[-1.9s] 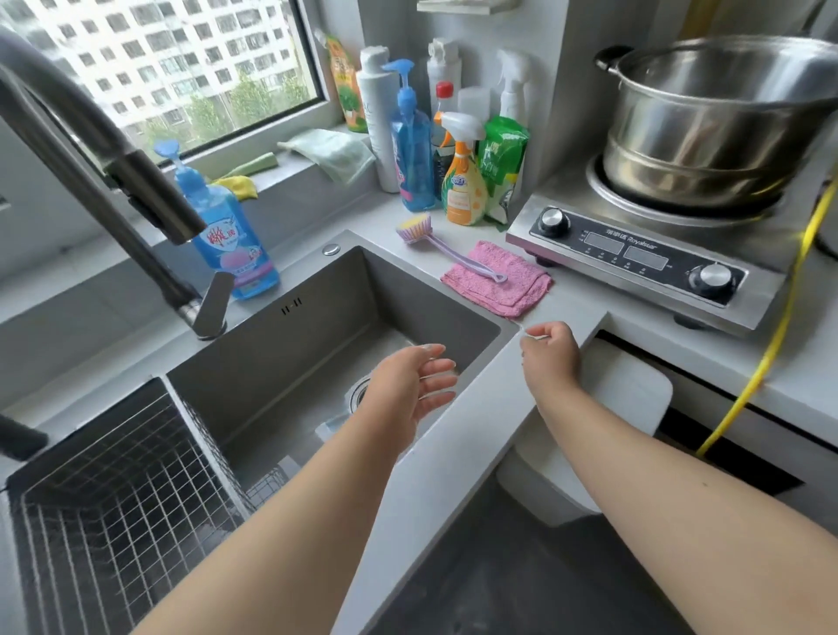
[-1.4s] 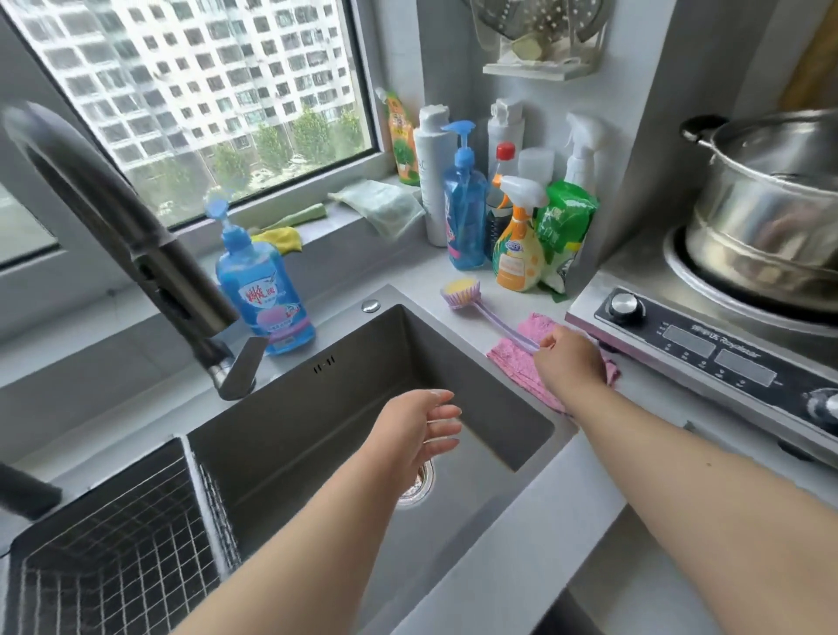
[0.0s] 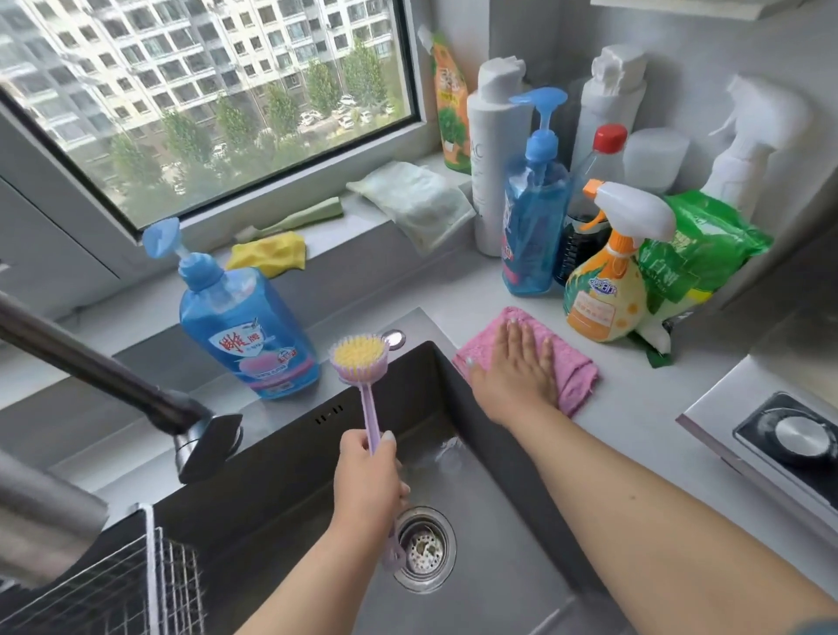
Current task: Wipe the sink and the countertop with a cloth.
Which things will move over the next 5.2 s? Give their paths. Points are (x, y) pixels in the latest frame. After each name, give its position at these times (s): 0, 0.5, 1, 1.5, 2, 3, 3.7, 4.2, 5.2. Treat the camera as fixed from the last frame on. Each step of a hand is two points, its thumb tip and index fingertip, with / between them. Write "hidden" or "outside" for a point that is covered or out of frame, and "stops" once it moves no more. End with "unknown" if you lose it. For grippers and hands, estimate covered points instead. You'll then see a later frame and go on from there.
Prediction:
pink cloth: (528, 359) (437, 339) (400, 339) (440, 333) (567, 454) (553, 483) (406, 380) (421, 334) (425, 299)
purple dish brush with yellow bristles: (371, 419) (346, 431) (329, 436) (355, 427) (474, 352) (481, 346) (431, 349) (428, 360) (483, 332)
left hand: (385, 433)/(384, 442) (360, 442)/(367, 464) (339, 464)/(356, 456) (360, 444)/(375, 449) (487, 350)/(486, 367) (480, 354)/(468, 346) (222, 308)/(153, 275) (419, 387)/(431, 395) (306, 312)/(271, 283)
right hand: (475, 357)/(508, 318) (403, 350)/(396, 317) (358, 347)/(367, 311) (419, 341)/(432, 303) (556, 427)/(557, 400) (526, 483)/(527, 466) (403, 343)/(408, 351) (412, 295)/(423, 307) (414, 258)/(418, 269)

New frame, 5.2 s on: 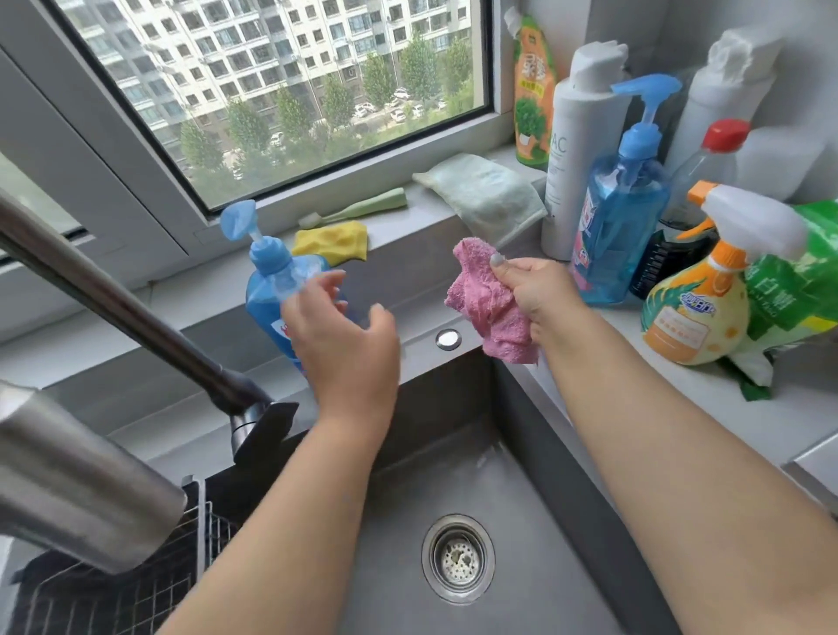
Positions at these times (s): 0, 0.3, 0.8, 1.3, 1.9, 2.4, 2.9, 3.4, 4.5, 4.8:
pink cloth: (490, 301) (451, 328) (466, 320) (360, 373) (453, 329) (518, 387) (671, 516) (774, 595) outside outside
purple dish brush with yellow bristles: (546, 341) (565, 333) stops
wide blue dish soap pump bottle: (283, 299) (283, 299) (299, 318) (279, 275) (317, 307) (348, 318) stops
left hand: (372, 306)/(340, 272) (308, 293)/(227, 249) (311, 319)/(266, 272) (297, 276)/(236, 231) (330, 310)/(278, 262) (332, 325)/(277, 279) (510, 498)/(515, 472) (464, 622)/(463, 598) outside outside
right hand: (483, 256)/(486, 268) (419, 340)/(426, 313) (454, 306)/(448, 305) (346, 384)/(332, 360) (432, 341)/(428, 311) (518, 364)/(505, 367) (615, 549)/(578, 479) (717, 599)/(703, 515) outside outside

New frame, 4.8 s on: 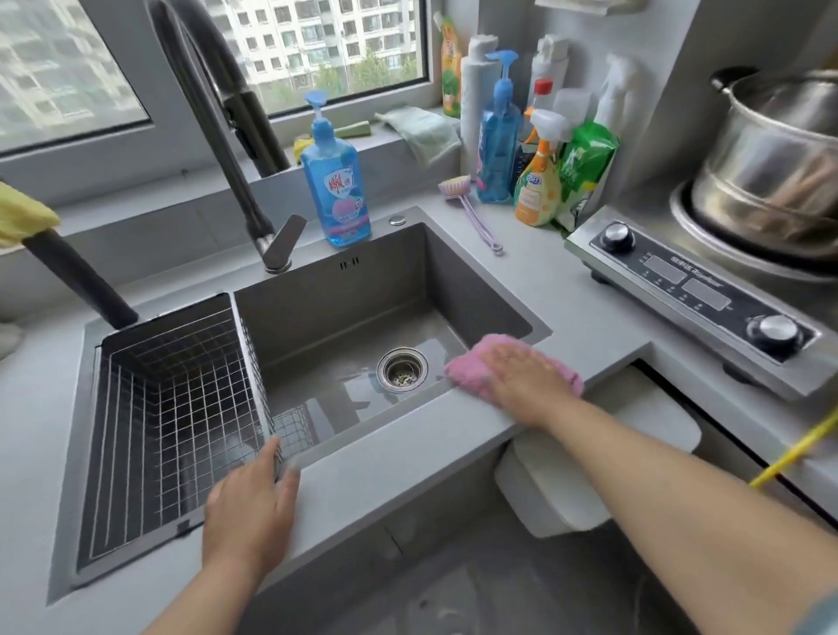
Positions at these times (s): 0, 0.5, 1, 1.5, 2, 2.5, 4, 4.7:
pink cloth: (511, 371) (460, 404) (285, 515) outside (9, 540) (46, 399) outside outside
left hand: (290, 458)/(274, 434) (288, 456)/(263, 428) (57, 563)/(63, 544) outside outside outside outside outside
right hand: (484, 375)/(481, 343) (418, 415)/(430, 371) (216, 566)/(247, 475) outside/(39, 627) outside outside/(28, 374) outside outside

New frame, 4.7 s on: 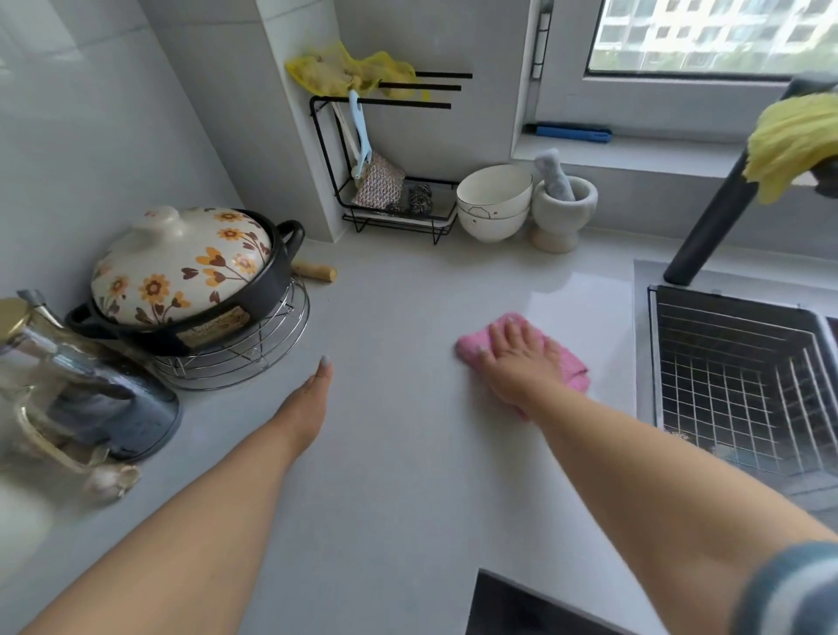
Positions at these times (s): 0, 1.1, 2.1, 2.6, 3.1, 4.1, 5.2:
pink cloth: (521, 357) (572, 373) (603, 294) (621, 361) (662, 363) (739, 333) (772, 259)
left hand: (337, 346)/(329, 366) (519, 357)/(502, 330) (569, 305)/(536, 292) (563, 283)/(596, 328) (668, 315)/(668, 324) (700, 331)/(701, 297) (701, 318)/(674, 284)
right hand: (481, 347)/(492, 321) (532, 369)/(519, 340) (566, 293)/(577, 263) (619, 326)/(597, 346) (682, 342)/(663, 358) (783, 342)/(768, 287) (777, 266)/(767, 252)

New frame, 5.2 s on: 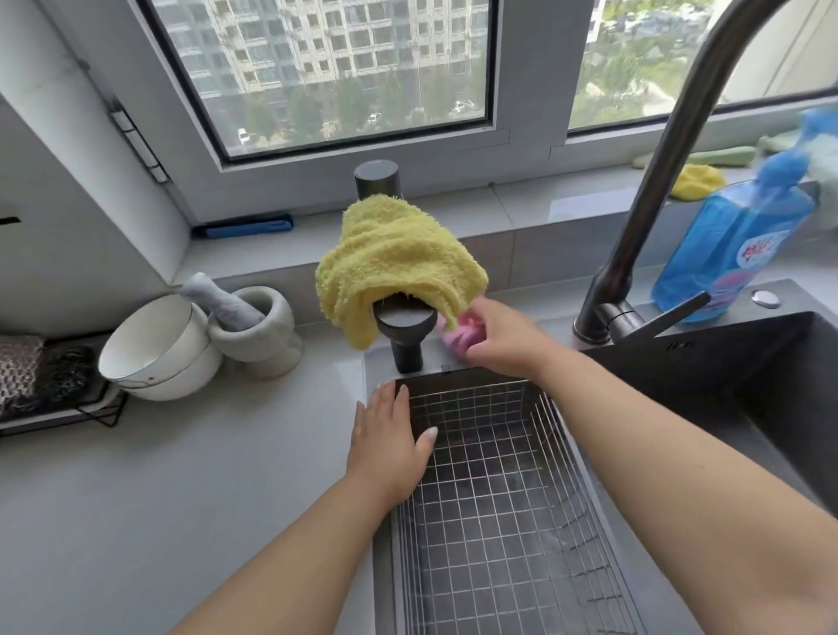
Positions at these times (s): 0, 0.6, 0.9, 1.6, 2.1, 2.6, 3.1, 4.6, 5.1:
pink cloth: (465, 335) (516, 308) (550, 315) (581, 457) outside outside outside outside outside
left hand: (431, 419)/(402, 378) (427, 425)/(398, 381) (427, 426)/(398, 381) (396, 474)/(393, 431) outside outside outside outside outside
right hand: (469, 344)/(460, 326) (487, 326)/(495, 304) (507, 338)/(527, 310) (587, 441)/(564, 431) outside outside outside outside outside

